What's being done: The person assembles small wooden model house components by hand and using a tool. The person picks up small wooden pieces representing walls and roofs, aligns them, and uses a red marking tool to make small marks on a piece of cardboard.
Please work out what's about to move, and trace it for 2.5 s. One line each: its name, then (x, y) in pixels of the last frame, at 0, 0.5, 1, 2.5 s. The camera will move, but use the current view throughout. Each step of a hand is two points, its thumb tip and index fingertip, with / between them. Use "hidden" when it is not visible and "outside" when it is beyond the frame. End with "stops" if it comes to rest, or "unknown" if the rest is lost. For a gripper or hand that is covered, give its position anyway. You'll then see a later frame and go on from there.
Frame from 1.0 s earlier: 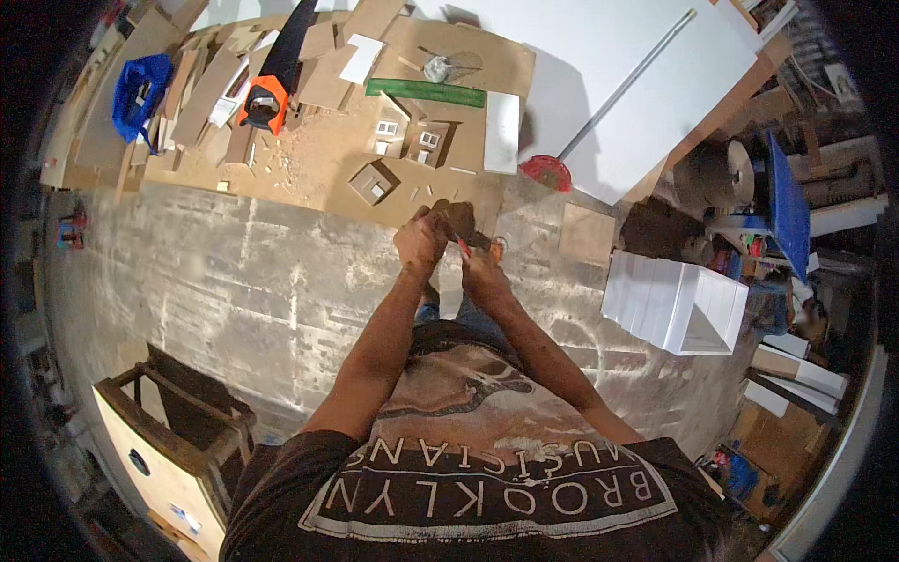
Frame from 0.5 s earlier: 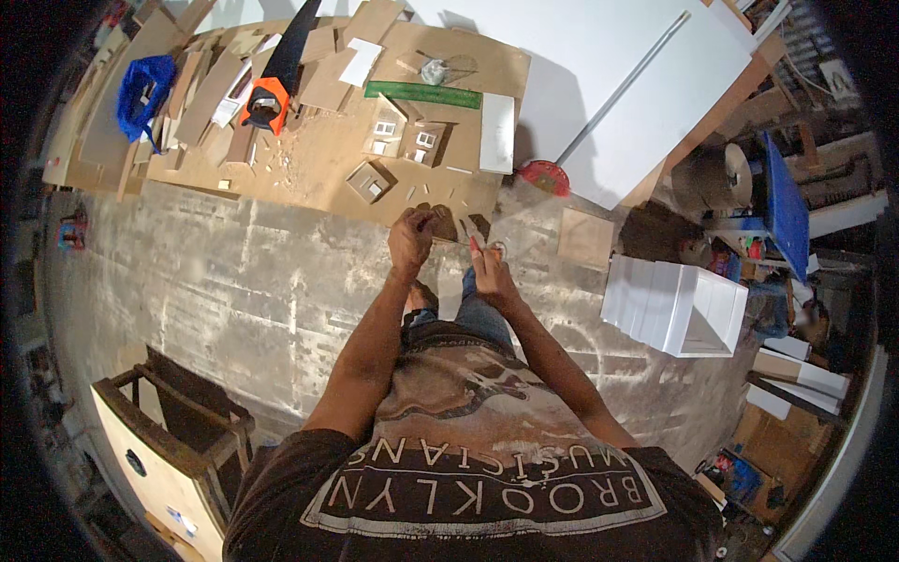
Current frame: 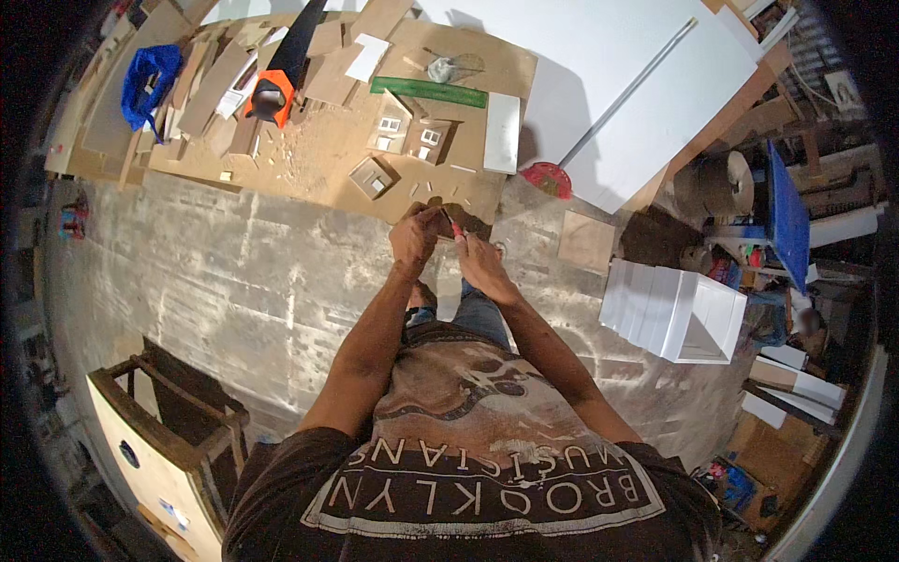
red utility knife: (455, 228) (465, 239) (466, 208) (495, 191)
left hand: (437, 219)/(438, 209) (443, 216)/(440, 209) (429, 219)/(422, 218) (425, 192)/(425, 185)
right hand: (456, 240)/(463, 238) (465, 255)/(472, 253) (453, 218)/(467, 214) (486, 205)/(493, 203)

